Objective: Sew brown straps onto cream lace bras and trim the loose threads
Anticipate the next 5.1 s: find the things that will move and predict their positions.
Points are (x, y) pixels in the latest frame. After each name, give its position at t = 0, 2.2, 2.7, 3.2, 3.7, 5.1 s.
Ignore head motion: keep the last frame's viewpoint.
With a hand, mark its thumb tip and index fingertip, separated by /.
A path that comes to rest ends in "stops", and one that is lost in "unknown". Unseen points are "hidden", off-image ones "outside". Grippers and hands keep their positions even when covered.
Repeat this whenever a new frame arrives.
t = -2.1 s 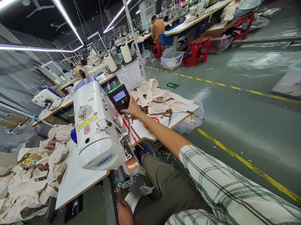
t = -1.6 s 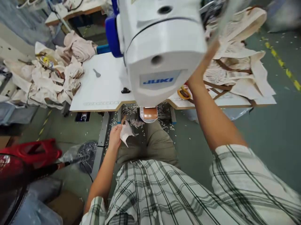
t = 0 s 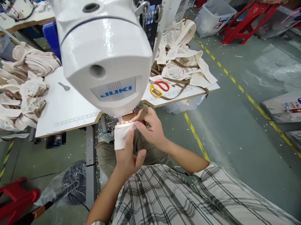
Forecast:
cream fabric piece with brown strap: (124, 133) (124, 128) (124, 127) (127, 127) (127, 127) (145, 141)
left hand: (144, 152)/(132, 131) (134, 135)/(129, 118) (134, 135)/(129, 119) (133, 135)/(125, 121) (133, 136)/(119, 119) (140, 153)/(145, 158)
right hand: (136, 122)/(134, 122) (128, 103)/(129, 105) (136, 106)/(135, 106) (140, 115)/(141, 116) (138, 119)/(140, 118) (148, 147)/(148, 150)

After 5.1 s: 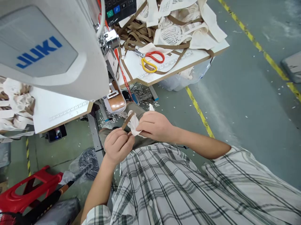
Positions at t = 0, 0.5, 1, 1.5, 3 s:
cream fabric piece with brown strap: (134, 124) (132, 121) (133, 128) hidden (127, 129)
left hand: (130, 136)/(135, 140) (126, 134)/(129, 134) (133, 135)/(132, 137) unknown
right hand: (137, 129)/(138, 132) (132, 134)/(132, 133) (117, 9)/outside (107, 9)/outside (128, 135)/(131, 136)

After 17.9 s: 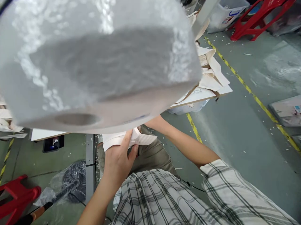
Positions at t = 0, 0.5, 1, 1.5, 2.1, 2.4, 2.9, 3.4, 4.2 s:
cream fabric piece with brown strap: (125, 137) (125, 138) (127, 137) (129, 137) (129, 138) (129, 137) (136, 147) (160, 157) (147, 159)
left hand: (135, 145)/(130, 128) (136, 144)/(131, 128) (136, 143)/(132, 128) (137, 144)/(131, 128) (136, 145)/(129, 129) (138, 146)/(122, 128) (157, 165)/(143, 148) (138, 166)/(138, 153) (142, 168)/(146, 177)

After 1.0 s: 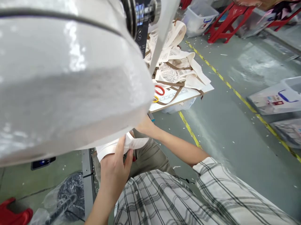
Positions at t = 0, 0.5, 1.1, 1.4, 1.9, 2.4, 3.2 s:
cream fabric piece with brown strap: (120, 144) (122, 144) (122, 145) (122, 144) (130, 153) (154, 161) (142, 165)
left hand: (130, 149)/(124, 134) (131, 150)/(123, 134) (130, 151)/(121, 135) (133, 152)/(114, 136) (153, 170)/(136, 154) (134, 174)/(132, 159) (138, 174)/(142, 184)

